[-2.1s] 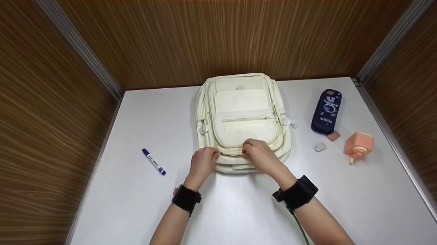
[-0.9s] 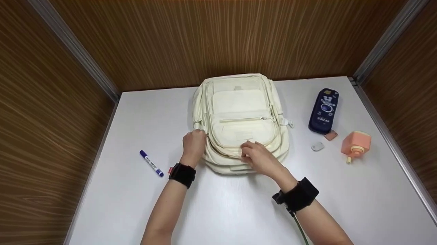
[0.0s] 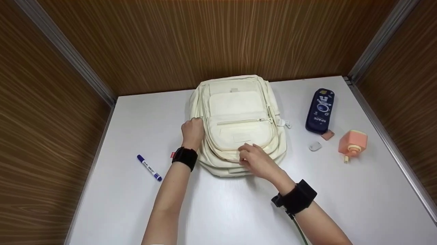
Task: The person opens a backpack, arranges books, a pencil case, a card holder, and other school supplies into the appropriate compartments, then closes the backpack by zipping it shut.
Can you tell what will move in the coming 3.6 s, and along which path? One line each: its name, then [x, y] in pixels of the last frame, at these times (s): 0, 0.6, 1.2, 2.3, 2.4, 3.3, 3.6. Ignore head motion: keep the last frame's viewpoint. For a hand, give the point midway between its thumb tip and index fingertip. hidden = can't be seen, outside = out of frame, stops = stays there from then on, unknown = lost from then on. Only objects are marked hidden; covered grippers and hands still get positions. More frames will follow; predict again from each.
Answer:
left hand: [203, 121] [203, 120] [227, 136] [224, 138] [222, 135] [217, 120] [215, 120]
right hand: [245, 161] [244, 160] [243, 151] [248, 135] [248, 131] [272, 110] [301, 109]

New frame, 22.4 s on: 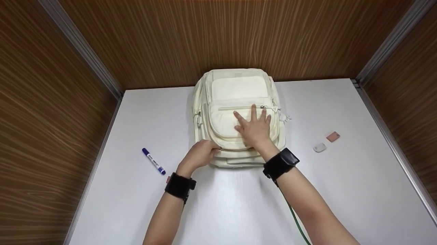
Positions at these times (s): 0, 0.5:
left hand: [222, 151] [231, 151]

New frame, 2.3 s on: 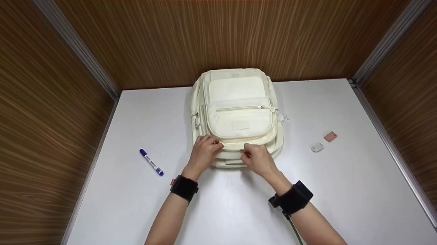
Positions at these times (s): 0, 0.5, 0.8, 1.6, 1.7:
left hand: [228, 146] [228, 147] [227, 147] [249, 146] [248, 145]
right hand: [250, 154] [272, 147] [272, 145] [262, 150] [263, 149]

